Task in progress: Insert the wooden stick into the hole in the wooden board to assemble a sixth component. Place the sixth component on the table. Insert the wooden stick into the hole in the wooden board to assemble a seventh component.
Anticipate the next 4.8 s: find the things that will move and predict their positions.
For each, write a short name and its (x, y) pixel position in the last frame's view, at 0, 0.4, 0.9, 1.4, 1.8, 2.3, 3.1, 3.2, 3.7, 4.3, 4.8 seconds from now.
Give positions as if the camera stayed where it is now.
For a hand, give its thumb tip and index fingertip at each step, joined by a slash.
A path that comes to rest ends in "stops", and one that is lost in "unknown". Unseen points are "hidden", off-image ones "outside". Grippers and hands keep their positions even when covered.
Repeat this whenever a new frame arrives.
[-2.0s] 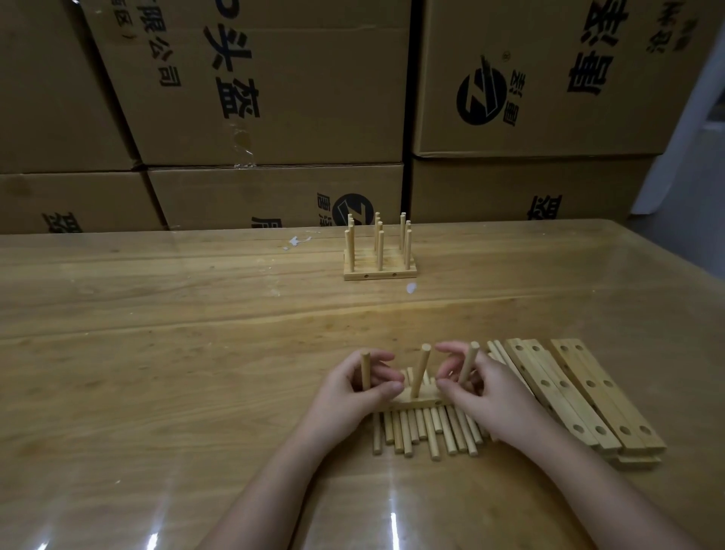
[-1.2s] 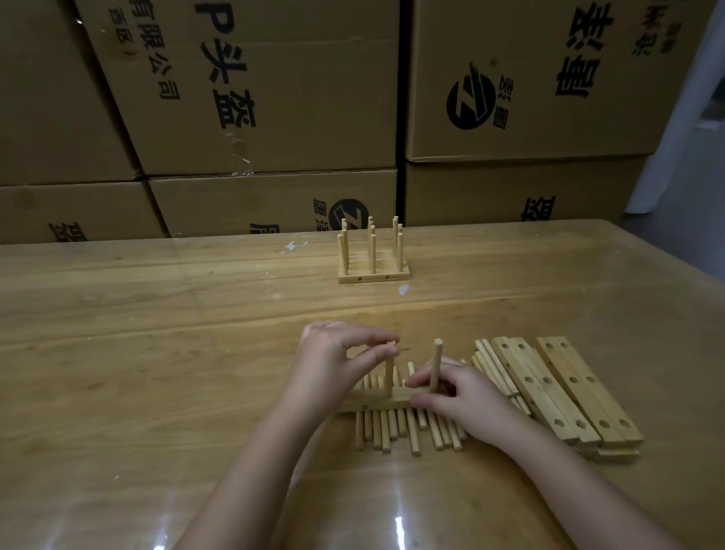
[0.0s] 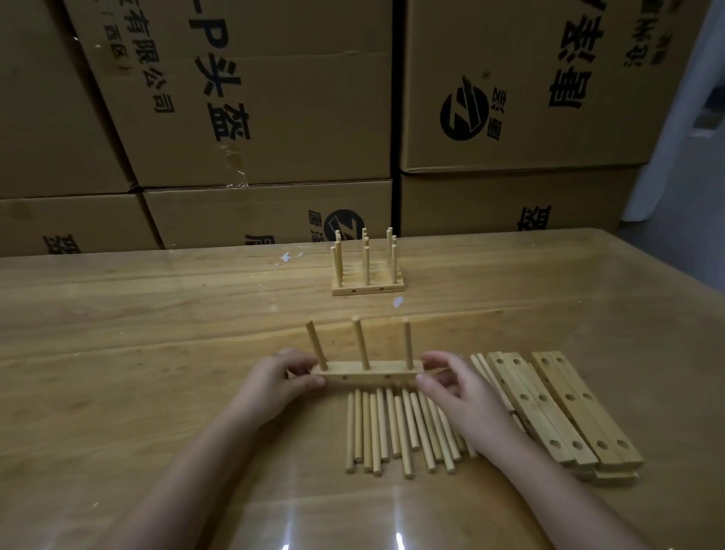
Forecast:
wooden board with three pegs: (366, 372) (370, 313) (371, 293) stops
wooden board with holes: (529, 409) (529, 409) (529, 409) (529, 409) hidden hidden hidden hidden (411, 405) (336, 371) (342, 375)
left hand: (322, 381)/(328, 367) (338, 316)/(333, 301) (358, 296)/(336, 292) (348, 306)/(336, 292) (360, 361)/(364, 356) (375, 398)/(380, 396) (373, 391)/(379, 393) (374, 391)/(379, 395) (390, 392)/(400, 384) (336, 358)/(356, 359) (341, 362)/(361, 362)
right hand: (414, 377)/(415, 354) (418, 378)/(412, 371) (416, 378)/(409, 377) (419, 375)/(410, 376) (489, 375)/(481, 348) (519, 376)/(503, 351) (530, 380)/(515, 355) (526, 380)/(513, 352) (411, 372)/(437, 324) (457, 378)/(462, 354) (424, 386)/(438, 366)

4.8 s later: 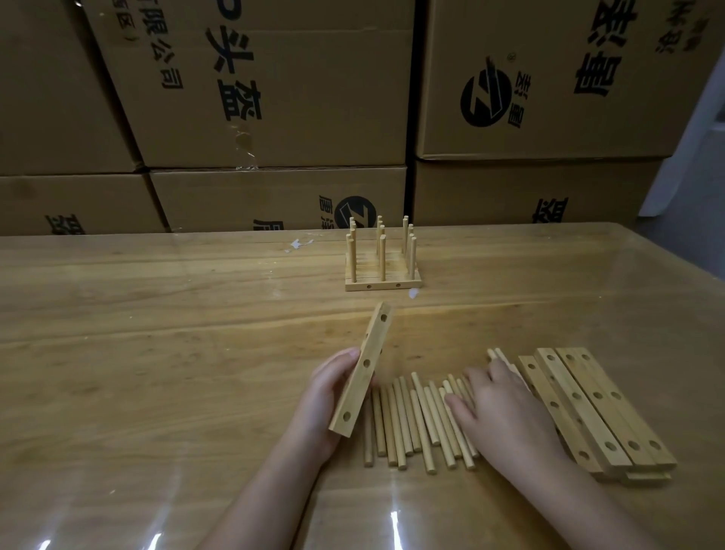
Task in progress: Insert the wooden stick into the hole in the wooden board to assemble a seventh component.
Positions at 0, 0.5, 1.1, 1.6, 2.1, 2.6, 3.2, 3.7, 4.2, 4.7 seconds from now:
wooden board with holes: (361, 369) (367, 372) (377, 370) (379, 372) (384, 367) (391, 370) (352, 356) (353, 350) (375, 363) (385, 368)
wooden stick: hidden hidden (468, 345) (447, 349) (445, 349) (449, 354) (360, 292) (377, 291) (403, 293) (414, 303)
wooden stick: hidden hidden hidden hidden hidden hidden (483, 371) (458, 352) (436, 370) (435, 368)
left hand: (361, 354)/(381, 355) (374, 358)/(387, 359) (375, 360)/(391, 343) (378, 364)/(394, 346) (388, 365)/(399, 344) (391, 370)/(404, 344) (343, 344)/(360, 334) (347, 343)/(368, 331) (380, 361)/(391, 355) (390, 375)/(387, 363)
right hand: (444, 381)/(457, 361) (496, 370)/(499, 363) (467, 359)/(463, 347) (452, 363)/(450, 350) (456, 370)/(449, 348) (456, 368)/(447, 348) (485, 368)/(481, 347) (467, 357)/(459, 347) (440, 377)/(434, 368) (441, 376)/(433, 364)

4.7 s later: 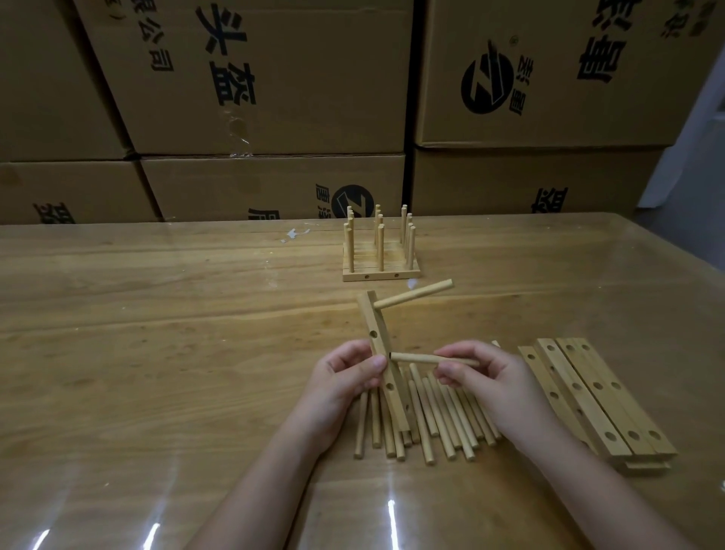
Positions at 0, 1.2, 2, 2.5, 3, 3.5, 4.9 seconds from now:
wooden board with holes: (384, 359) (387, 370) (389, 373) (356, 344) (344, 339) (342, 338) (344, 350)
wooden stick: (413, 294) (432, 313) (437, 321) (378, 279) (352, 270) (345, 270) (394, 297)
wooden stick: (435, 359) (436, 368) (439, 371) (393, 313) (363, 298) (355, 296) (390, 342)
left hand: (389, 366)/(386, 354) (387, 377)/(387, 361) (394, 375)/(395, 363) (354, 338)/(369, 341) (338, 330)/(357, 328) (337, 328)/(357, 324) (349, 331)/(358, 341)
right hand: (440, 367)/(433, 355) (444, 371)/(434, 360) (442, 374)/(434, 369) (496, 326)/(476, 323) (365, 480)/(332, 436) (379, 463)/(388, 451) (388, 419)/(374, 402)

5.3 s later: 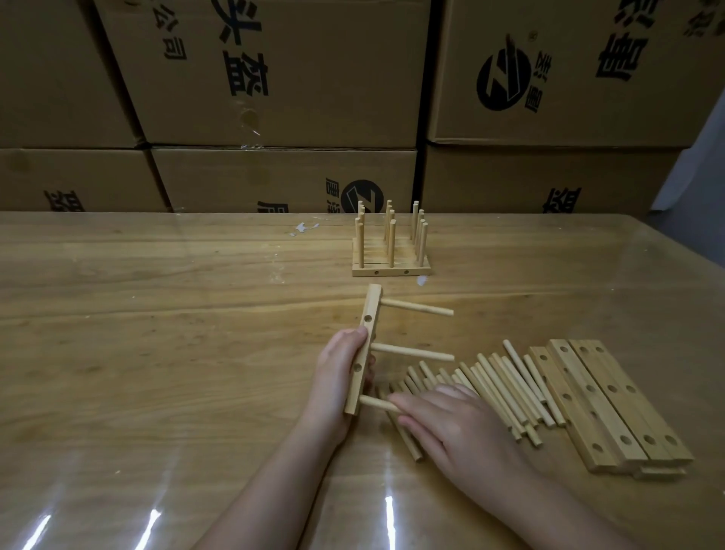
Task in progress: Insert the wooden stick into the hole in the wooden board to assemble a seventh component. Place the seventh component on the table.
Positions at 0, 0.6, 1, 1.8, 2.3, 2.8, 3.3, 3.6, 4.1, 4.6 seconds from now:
wooden board with holes: (364, 348) (368, 349) (357, 341) (393, 350) (398, 351) (396, 355) (430, 353) (389, 342) (387, 350) (387, 350)
wooden stick: (417, 307) (420, 305) (387, 280) (346, 299) (352, 298) (350, 301) (383, 323) (352, 317) (344, 323) (344, 323)
wooden stick: (413, 353) (418, 350) (394, 316) (397, 303) (399, 305) (396, 309) (430, 318) (395, 312) (387, 324) (387, 324)
wooden stick: (387, 406) (404, 404) (396, 368) (453, 311) (450, 312) (446, 317) (479, 313) (434, 311) (429, 318) (429, 318)
left hand: (369, 330)/(377, 344) (371, 328)/(380, 344) (356, 323)/(375, 331) (397, 354)/(400, 344) (344, 318)/(362, 317) (347, 321)/(361, 333) (394, 360)/(384, 334) (354, 347)/(342, 329) (355, 337)/(327, 300) (398, 291)/(386, 271)
right hand: (401, 414)/(389, 404) (408, 401)/(401, 384) (444, 374)/(431, 376) (450, 358)/(451, 343) (453, 356)/(452, 348) (449, 360)/(446, 353) (482, 346)/(480, 329) (476, 353)/(470, 342) (472, 358)/(461, 356) (425, 286)/(420, 258)

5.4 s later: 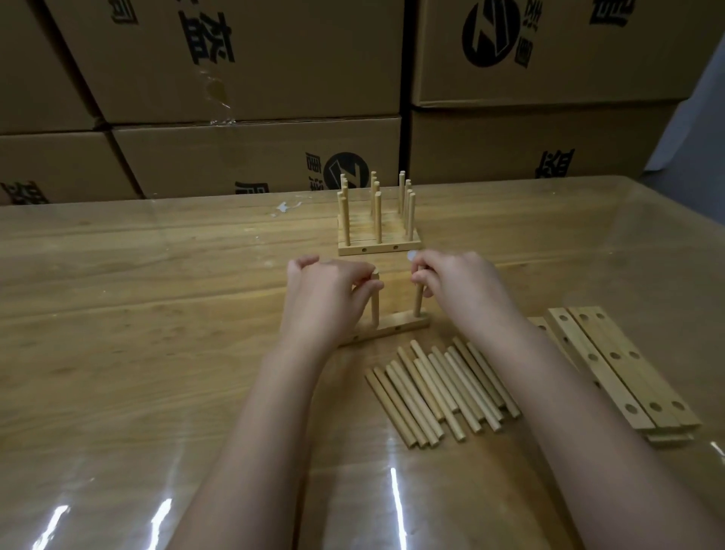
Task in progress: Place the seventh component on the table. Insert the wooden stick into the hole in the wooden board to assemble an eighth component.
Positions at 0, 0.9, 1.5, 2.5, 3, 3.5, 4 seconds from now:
wooden board with holes: (379, 328) (375, 328) (382, 273) (381, 253) stops
wooden stick: (330, 305) (330, 305) (343, 249) (348, 228) stops
wooden stick: (375, 299) (375, 296) (381, 244) (382, 225) stops
wooden stick: (419, 295) (419, 289) (418, 242) (416, 223) stops
left hand: (379, 273)/(375, 260) (333, 354)/(326, 321) (350, 276)/(342, 267) (354, 254)/(337, 250) (354, 249)/(336, 251) (341, 251)/(332, 245) (377, 337)/(382, 337)
right hand: (411, 271)/(408, 269) (420, 291)/(423, 275) (446, 286)/(437, 290) (422, 292)/(424, 271) (407, 268)/(415, 250) (424, 278)/(422, 262) (555, 311)/(559, 296)

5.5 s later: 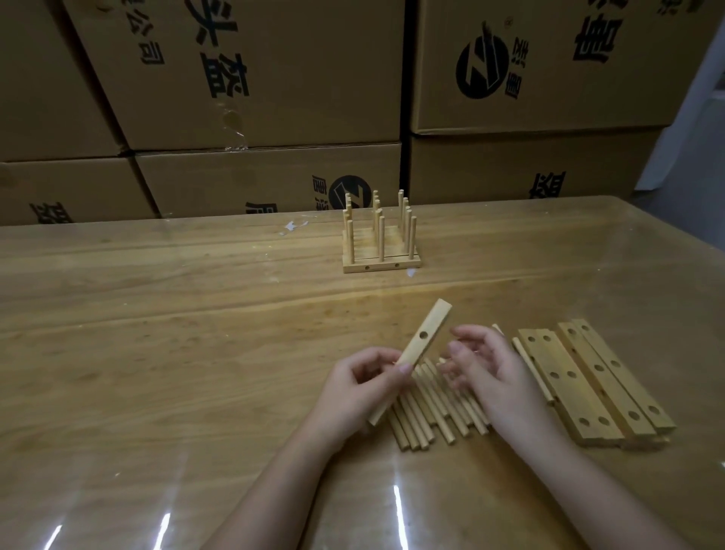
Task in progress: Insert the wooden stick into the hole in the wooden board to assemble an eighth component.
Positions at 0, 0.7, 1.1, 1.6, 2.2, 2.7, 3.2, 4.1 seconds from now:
wooden board with holes: (409, 362) (375, 335) (384, 335) (397, 338) (397, 343) (398, 349) (401, 350) (396, 346)
wooden stick: hidden (480, 364) (474, 337) (459, 330) (460, 331) (461, 338) stops
left hand: (412, 366)/(415, 361) (371, 334)/(387, 336) (375, 339)/(397, 341) (378, 338)/(403, 335) (386, 344)/(407, 334) (398, 357)/(411, 338) (401, 360)/(410, 337) (391, 348)/(408, 343)
right hand: (448, 347)/(447, 331) (463, 359)/(479, 354) (473, 343)/(477, 346) (463, 346)/(450, 323) (464, 348)/(453, 322) (467, 361)/(458, 336) (468, 353)/(455, 337) (463, 348)/(457, 336)

